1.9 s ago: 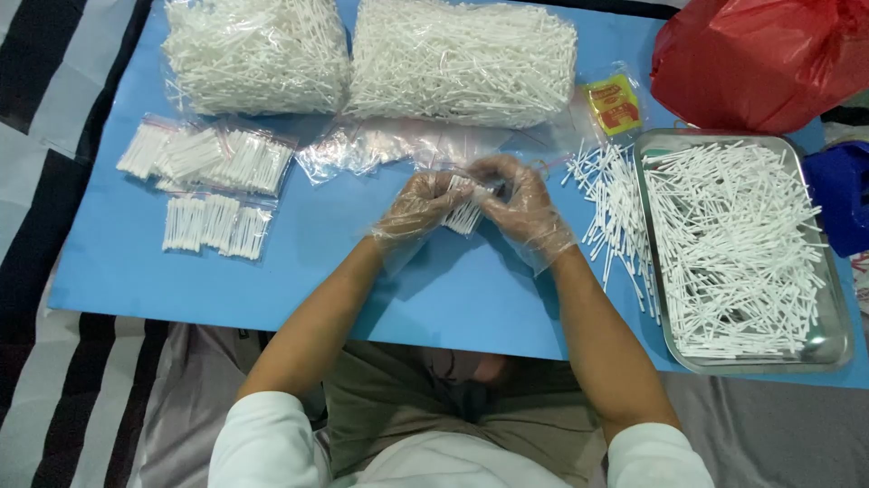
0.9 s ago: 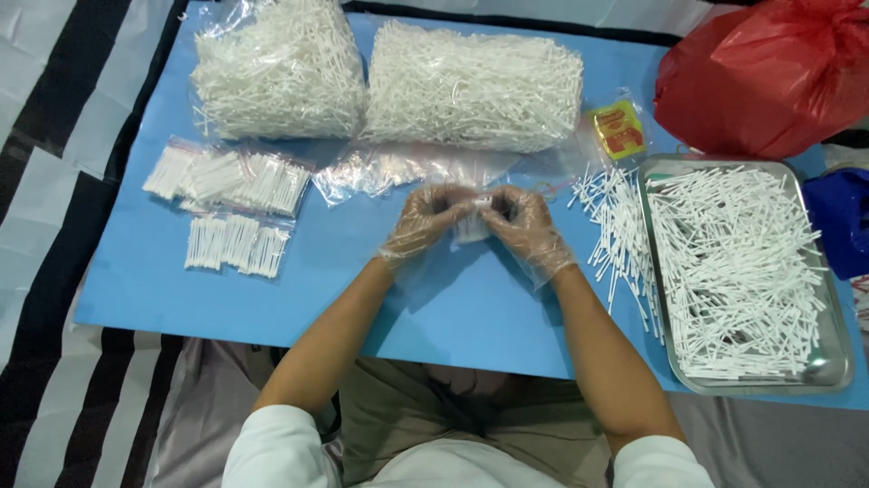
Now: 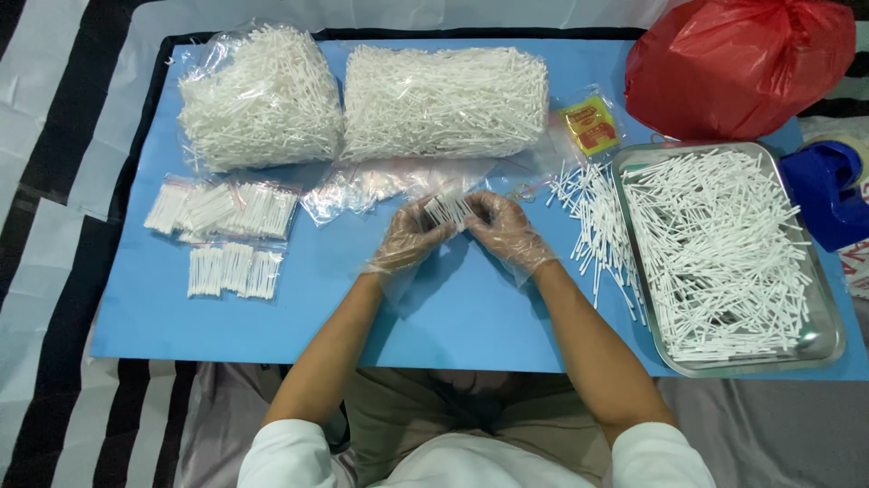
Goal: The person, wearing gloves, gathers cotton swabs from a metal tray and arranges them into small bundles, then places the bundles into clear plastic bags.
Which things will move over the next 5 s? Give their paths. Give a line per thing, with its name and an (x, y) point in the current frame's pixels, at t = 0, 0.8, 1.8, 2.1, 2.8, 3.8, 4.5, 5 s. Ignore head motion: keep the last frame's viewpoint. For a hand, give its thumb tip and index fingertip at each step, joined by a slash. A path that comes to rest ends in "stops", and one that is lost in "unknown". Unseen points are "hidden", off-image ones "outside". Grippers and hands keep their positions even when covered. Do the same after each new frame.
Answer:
small clear zip bag of cotton swabs: (449, 210) (453, 216) (452, 238) (450, 238) (450, 236) (438, 221) (249, 275) (222, 266)
left hand: (459, 230)/(455, 209) (462, 221)/(454, 217) (455, 233)/(454, 230) (461, 230)/(457, 229) (456, 229)/(456, 229) (439, 217)/(438, 209) (254, 269)/(239, 248) (204, 251)/(186, 240)
right hand: (462, 220)/(463, 211) (460, 220)/(467, 216) (459, 228)/(451, 203) (463, 229)/(453, 206) (476, 222)/(462, 213) (459, 219)/(463, 216) (281, 268)/(293, 252) (282, 261)/(279, 250)

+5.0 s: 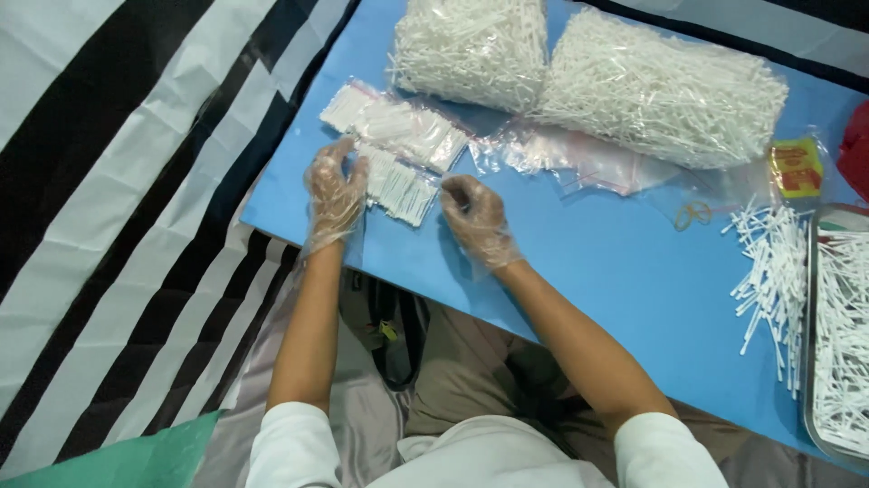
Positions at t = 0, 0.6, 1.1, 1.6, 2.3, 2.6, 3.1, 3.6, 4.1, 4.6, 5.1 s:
small bunch of white cotton swabs: hidden hidden hidden hidden hidden hidden hidden hidden (730, 262) (693, 249) (678, 246)
left hand: (362, 158)/(351, 141) (599, 265)/(607, 241) (665, 252)/(681, 239) (642, 198)/(658, 191) (659, 264)/(661, 254) (659, 263)/(657, 255) (651, 267)/(644, 257) (658, 267)/(655, 258) (737, 280)/(734, 279) (705, 248)/(708, 259) (690, 244)/(696, 253)
right hand: (440, 197)/(439, 185) (624, 258)/(621, 248) (685, 255)/(687, 257) (662, 237)/(670, 218) (754, 301)/(769, 320) (746, 293)/(773, 305) (754, 297)/(764, 308) (783, 299)/(785, 313) (738, 274)/(740, 290) (710, 287)/(720, 302) (698, 228)/(688, 225)

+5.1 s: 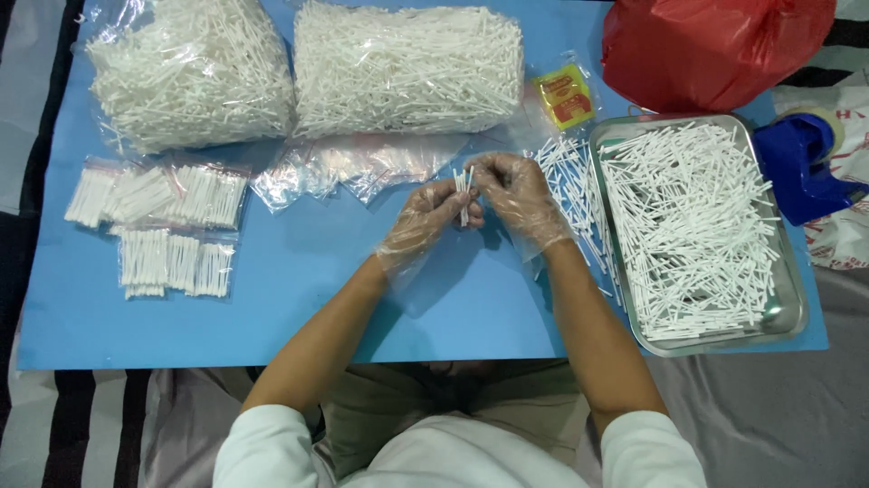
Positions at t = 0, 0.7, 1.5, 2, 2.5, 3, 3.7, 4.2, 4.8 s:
small bunch of white cotton swabs: (464, 197) (425, 177) (431, 176) (431, 183) (445, 197) (443, 204) (429, 188) (435, 181) (437, 184)
left hand: (469, 192)/(479, 198) (427, 169)/(439, 174) (432, 171)/(442, 171) (435, 174)/(447, 178) (448, 193)/(458, 201) (450, 196)/(459, 207) (433, 176)/(444, 177) (440, 171)/(443, 178) (443, 175)/(443, 172)
right hand: (474, 173)/(468, 173) (466, 196)/(468, 196) (443, 187)/(446, 192) (463, 188)/(467, 186) (462, 181)/(452, 171) (457, 185)/(453, 176) (462, 182)/(464, 180) (447, 182)/(449, 184) (441, 189)/(445, 194)

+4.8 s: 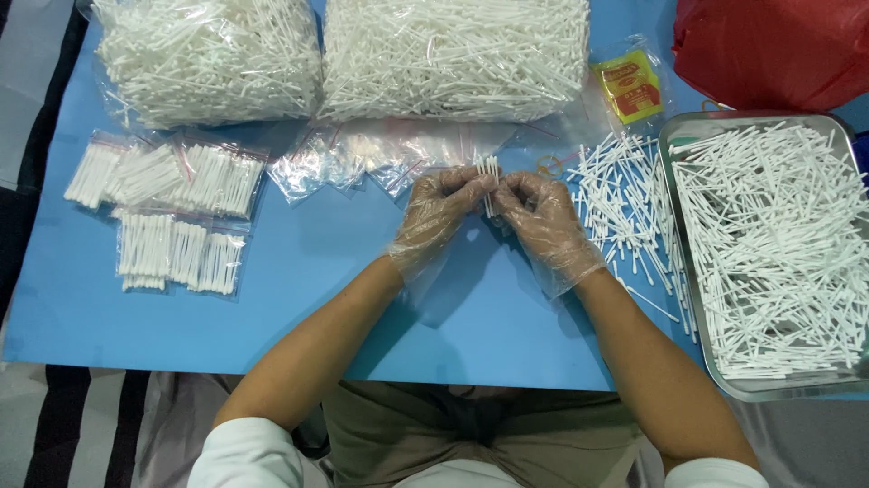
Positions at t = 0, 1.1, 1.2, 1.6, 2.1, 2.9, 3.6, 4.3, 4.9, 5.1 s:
small bunch of white cotton swabs: (487, 186) (483, 198) (483, 205) (453, 228) stops
left hand: (496, 176)/(493, 173) (495, 191)/(497, 189) (492, 197)/(495, 203) (455, 218)/(451, 229) (426, 219)/(424, 226) (466, 185)/(458, 197) (566, 242)/(567, 226) (572, 188)/(576, 189) (559, 181)/(549, 207) (572, 188)/(553, 220)
right hand: (490, 192)/(493, 199) (474, 207)/(488, 222) (474, 208)/(487, 229) (467, 236)/(480, 250) (462, 243)/(466, 243) (515, 180)/(538, 173) (640, 208)/(633, 213) (574, 195)/(573, 209) (564, 210)/(570, 218) (584, 167)/(583, 181)

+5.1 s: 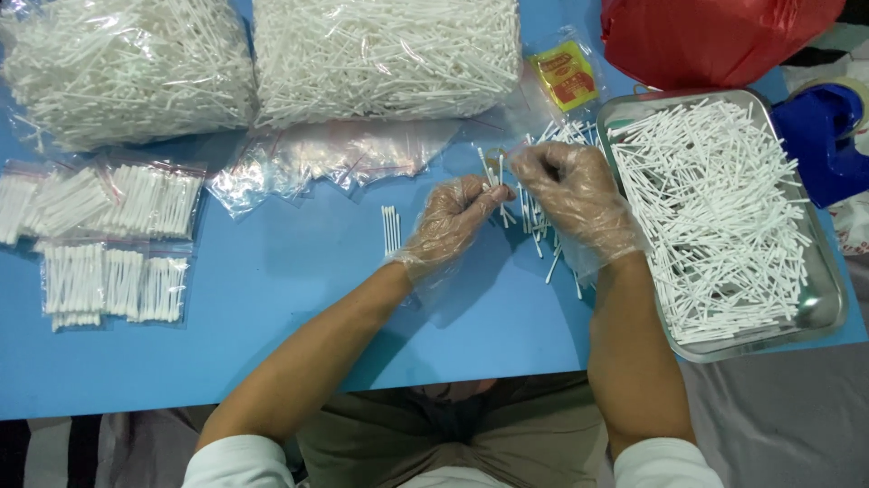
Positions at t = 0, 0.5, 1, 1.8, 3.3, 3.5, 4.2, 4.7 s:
small bunch of white cotton swabs: (497, 187) (503, 212) (497, 213) (459, 158) (478, 177) (478, 180) (473, 185) (456, 157)
left hand: (505, 184)/(491, 216) (513, 198)/(518, 219) (506, 199)/(515, 208) (467, 153)/(470, 149) (483, 179)/(490, 183) (486, 184)/(490, 189) (485, 174)/(493, 176) (461, 154)/(472, 149)
right hand: (516, 163)/(518, 176) (518, 154)/(515, 175) (555, 141)/(559, 151) (470, 174)/(479, 172) (504, 152)/(486, 131) (505, 156)/(484, 138) (492, 161)/(478, 134) (455, 187)/(465, 201)

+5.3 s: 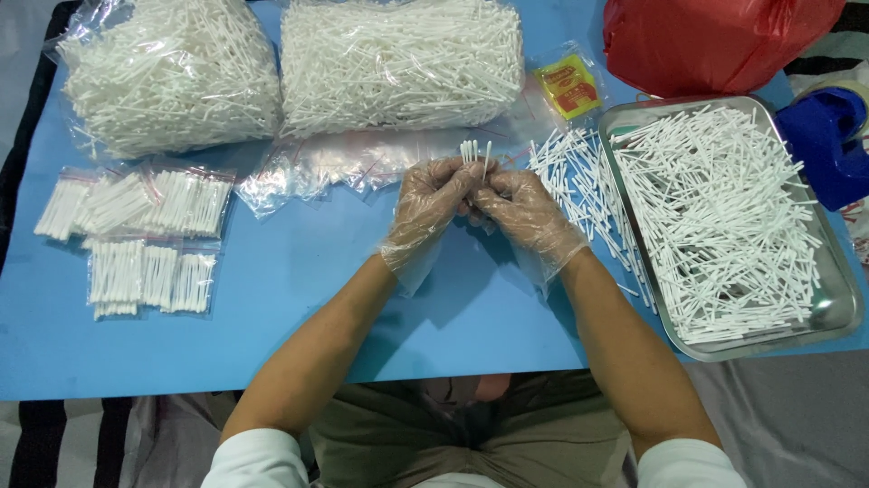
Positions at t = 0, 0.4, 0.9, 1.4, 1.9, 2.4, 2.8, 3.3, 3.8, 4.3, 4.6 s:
small bunch of white cotton swabs: (474, 165) (461, 199) (431, 242) (419, 247) hidden hidden hidden hidden hidden hidden hidden
small bunch of white cotton swabs: hidden hidden hidden hidden hidden hidden (505, 173) (460, 183) (482, 215) (477, 186) (451, 163)
left hand: (480, 164)/(488, 166) (401, 147)/(395, 164) (382, 226)/(376, 236) (397, 210)/(389, 218) (468, 220)/(464, 219) (483, 237)/(477, 234) (492, 215)/(490, 206) (472, 186)/(474, 213) (484, 215)/(480, 239) (474, 196)/(491, 214) (464, 171)/(480, 174)
right hand: (458, 193)/(473, 216) (464, 216)/(476, 239) (427, 262)/(450, 263) (503, 209)/(507, 199) (536, 232)/(555, 226) (564, 217)/(563, 227) (521, 195)/(518, 197) (463, 213)/(478, 218) (475, 203)/(481, 196) (524, 157)/(524, 167) (486, 183)/(495, 185)

